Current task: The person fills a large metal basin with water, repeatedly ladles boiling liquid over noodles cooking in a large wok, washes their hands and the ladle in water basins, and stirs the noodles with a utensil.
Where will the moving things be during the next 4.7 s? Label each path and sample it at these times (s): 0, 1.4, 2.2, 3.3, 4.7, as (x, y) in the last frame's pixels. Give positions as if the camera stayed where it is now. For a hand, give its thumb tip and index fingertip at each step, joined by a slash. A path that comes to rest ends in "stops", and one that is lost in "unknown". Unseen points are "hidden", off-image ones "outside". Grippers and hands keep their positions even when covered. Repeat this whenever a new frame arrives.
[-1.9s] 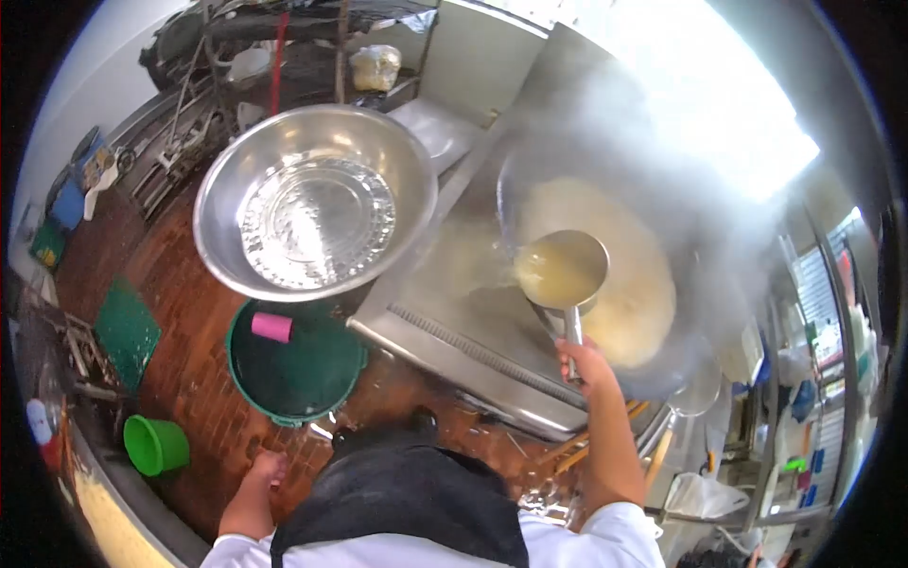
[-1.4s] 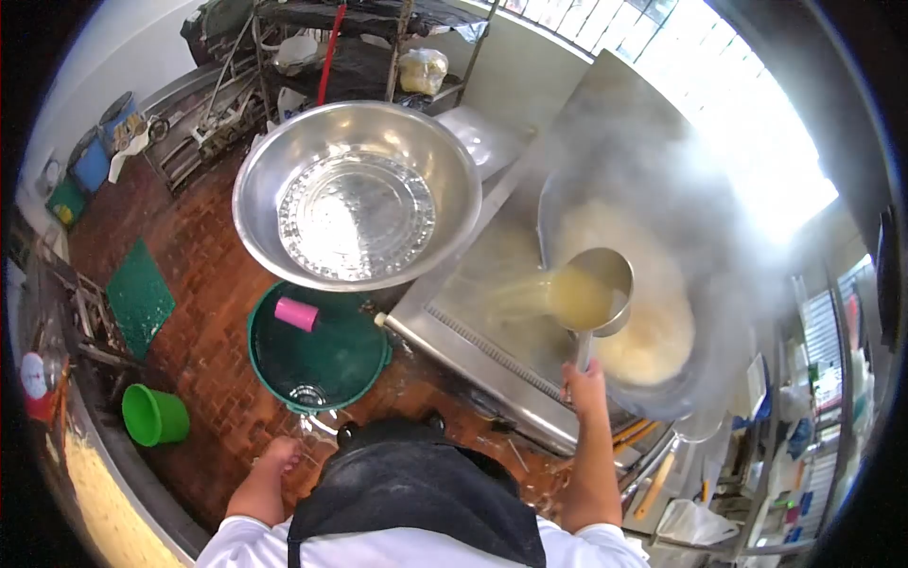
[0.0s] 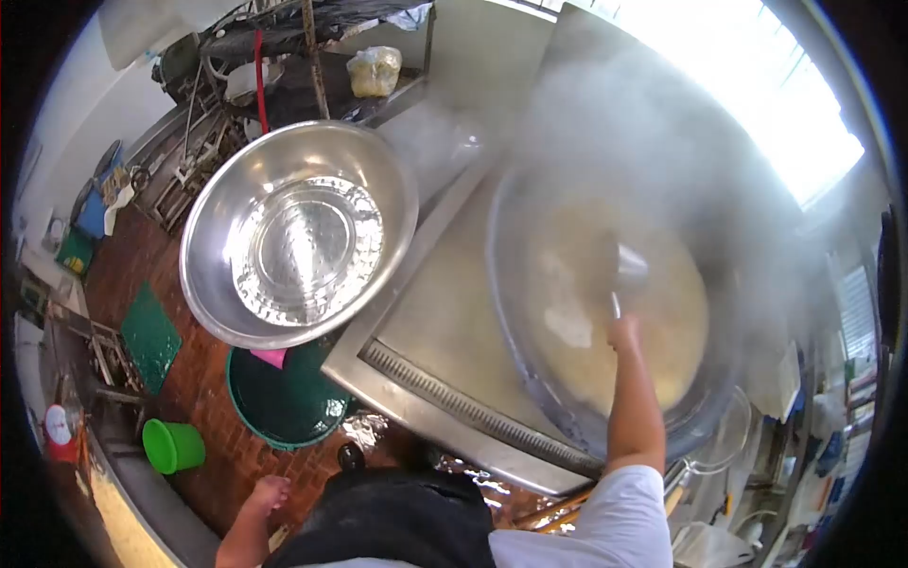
steel ladle scoop: (619, 266) (535, 352) (539, 320) (563, 321) (539, 340)
left hand: (286, 482)/(288, 487) (267, 465)/(266, 478) (278, 475)/(280, 485) stops
right hand: (608, 324)/(614, 323) (511, 438)/(519, 435) (516, 440)/(541, 422) (563, 383)/(565, 389) (487, 444)/(509, 435)

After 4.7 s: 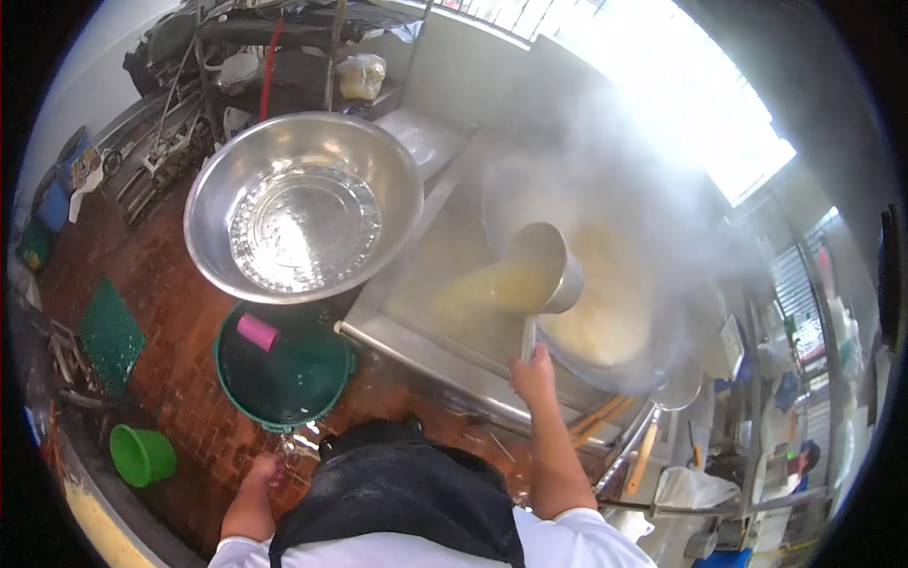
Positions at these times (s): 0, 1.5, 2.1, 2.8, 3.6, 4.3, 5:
steel ladle scoop: (543, 270) (554, 245) (550, 277) (548, 280) (541, 274) (617, 281) (551, 268)
right hand: (513, 358)/(526, 353) (561, 285)/(564, 290) (548, 351)/(549, 339) (526, 357)/(529, 350) (512, 362)/(528, 355) (598, 324)/(603, 324) (554, 326)/(557, 332)

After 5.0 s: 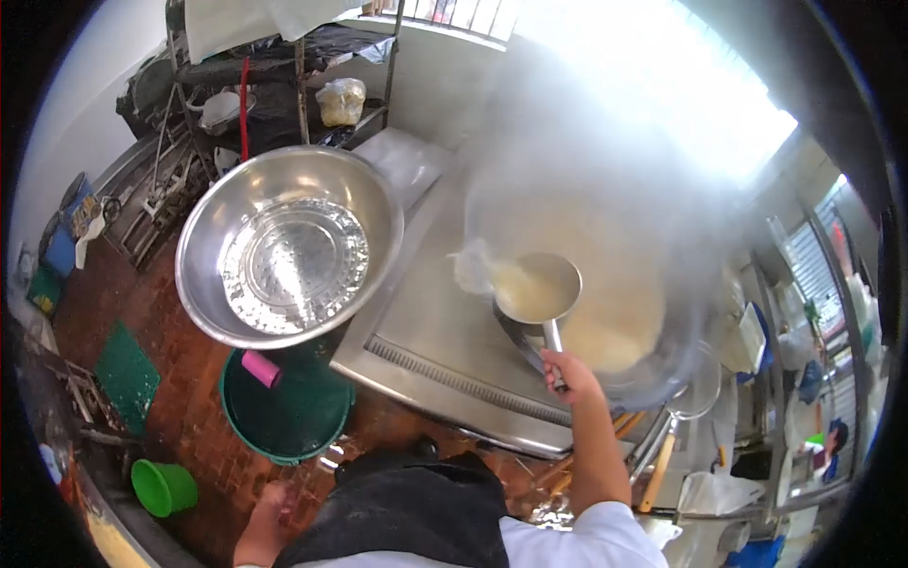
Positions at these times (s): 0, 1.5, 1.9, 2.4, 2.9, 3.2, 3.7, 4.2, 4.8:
steel ladle scoop: (538, 291) (493, 273) (593, 281) (550, 292) (528, 286) (521, 292) (517, 292) (498, 266) (600, 289)
right hand: (544, 354)/(548, 359) (496, 370)/(514, 356) (583, 343)/(596, 341) (556, 327)/(560, 334) (526, 352)/(531, 356) (506, 368)/(515, 365) (501, 377)/(516, 369) (512, 364)/(527, 338) (591, 332)/(597, 335)

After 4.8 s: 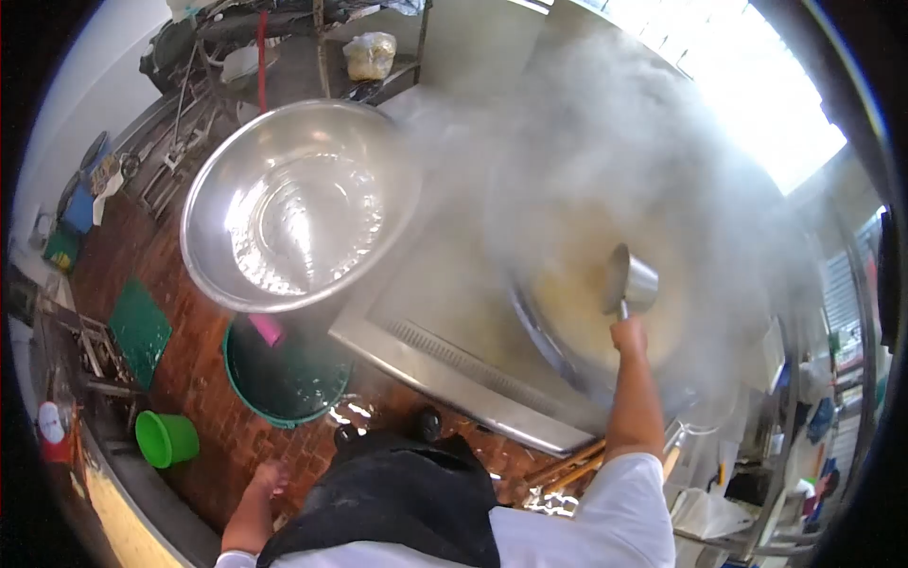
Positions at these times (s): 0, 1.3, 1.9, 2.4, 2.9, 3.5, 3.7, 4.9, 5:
steel ladle scoop: (630, 281) (537, 278) (523, 245) (651, 291) (594, 316) (562, 298) (554, 292) (509, 241) (530, 232)
left hand: (283, 463)/(287, 469) (285, 459)/(283, 464) (281, 449)/(283, 457) (281, 449)/(286, 451) (295, 454)/(295, 462) (290, 442)/(291, 452) (288, 449)/(290, 455) (283, 455)/(287, 462) (280, 455)/(285, 462)
right hand: (614, 327)/(620, 331) (532, 367)/(538, 363) (526, 363)/(549, 331) (633, 348)/(643, 343) (601, 365)/(604, 369) (562, 390)/(566, 381) (537, 378)/(544, 374) (516, 353)/(538, 328) (534, 343)/(553, 319)

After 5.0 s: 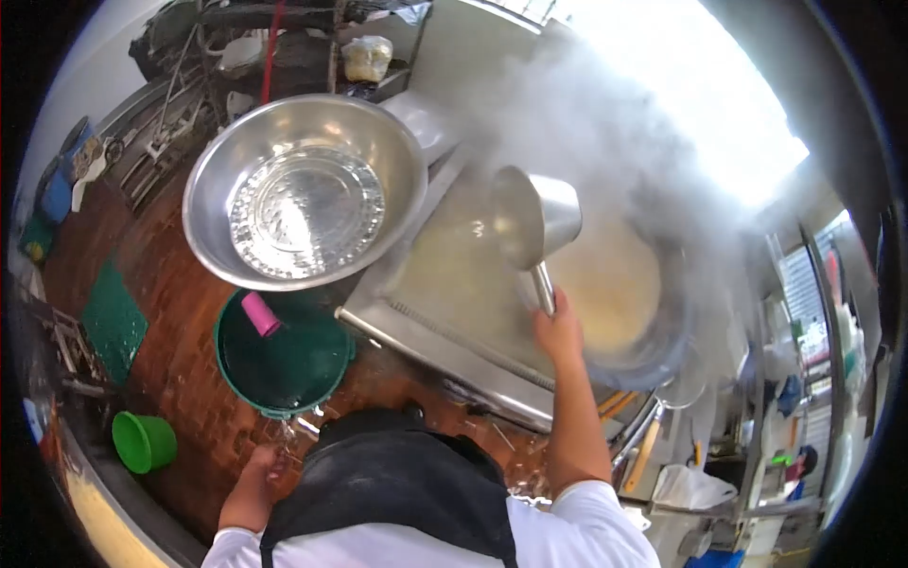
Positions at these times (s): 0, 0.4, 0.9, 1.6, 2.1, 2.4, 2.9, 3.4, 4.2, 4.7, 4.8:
steel ladle scoop: (535, 217) (616, 270) (561, 255) (554, 266) (544, 268) (540, 266) (520, 246) (544, 214) (559, 278) (554, 262) (552, 263)
left hand: (280, 446)/(285, 453) (284, 438)/(286, 445) (293, 442)/(295, 449) (286, 442)/(288, 449) (283, 450)/(283, 458) (285, 447)/(285, 454) (282, 447)/(283, 456) (282, 470)/(286, 479) (290, 471)/(293, 476) (285, 446)/(286, 454) (283, 442)/(287, 451)
right hand: (539, 310)/(554, 291) (604, 312)/(610, 311) (563, 286)/(568, 291) (543, 339)/(547, 332) (533, 339)/(539, 337) (527, 343)/(536, 336) (521, 343)/(541, 327) (555, 310)/(571, 294) (565, 315)/(569, 321) (547, 332)/(549, 326) (541, 333)/(546, 329)

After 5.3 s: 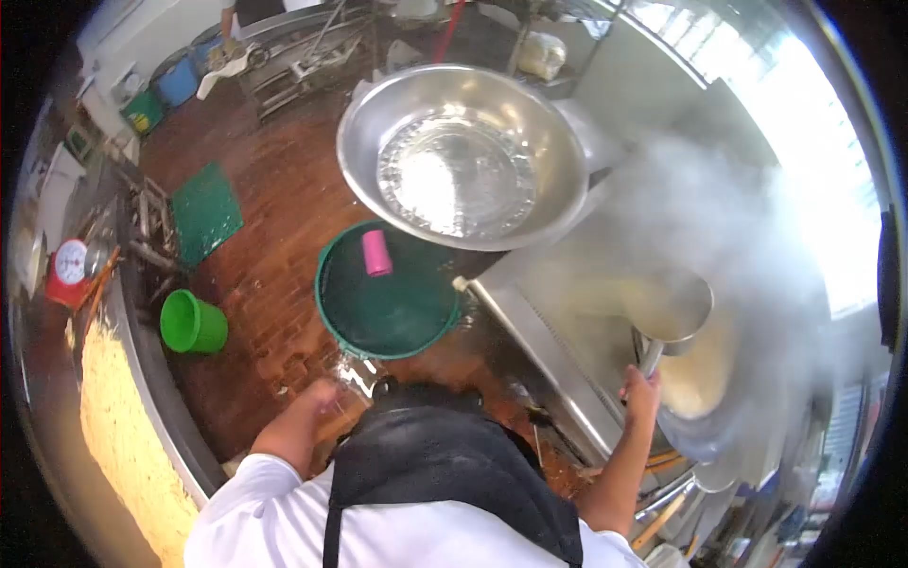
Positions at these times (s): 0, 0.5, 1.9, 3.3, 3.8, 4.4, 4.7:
steel ladle scoop: (670, 310) (672, 303) (310, 311) (494, 285) (670, 271) (550, 199) (359, 311)
left hand: (341, 391)/(338, 400) (341, 391)/(341, 399) (328, 406)/(331, 413) (327, 393)/(327, 397) (340, 388)/(339, 396) (331, 393)/(330, 397) (305, 408)/(308, 410)
right hand: (632, 369)/(638, 371) (629, 373)/(641, 372) (376, 377)/(374, 365) (523, 401)/(527, 391) (667, 351)/(664, 343) (573, 321)/(544, 323) (393, 370)/(397, 371)

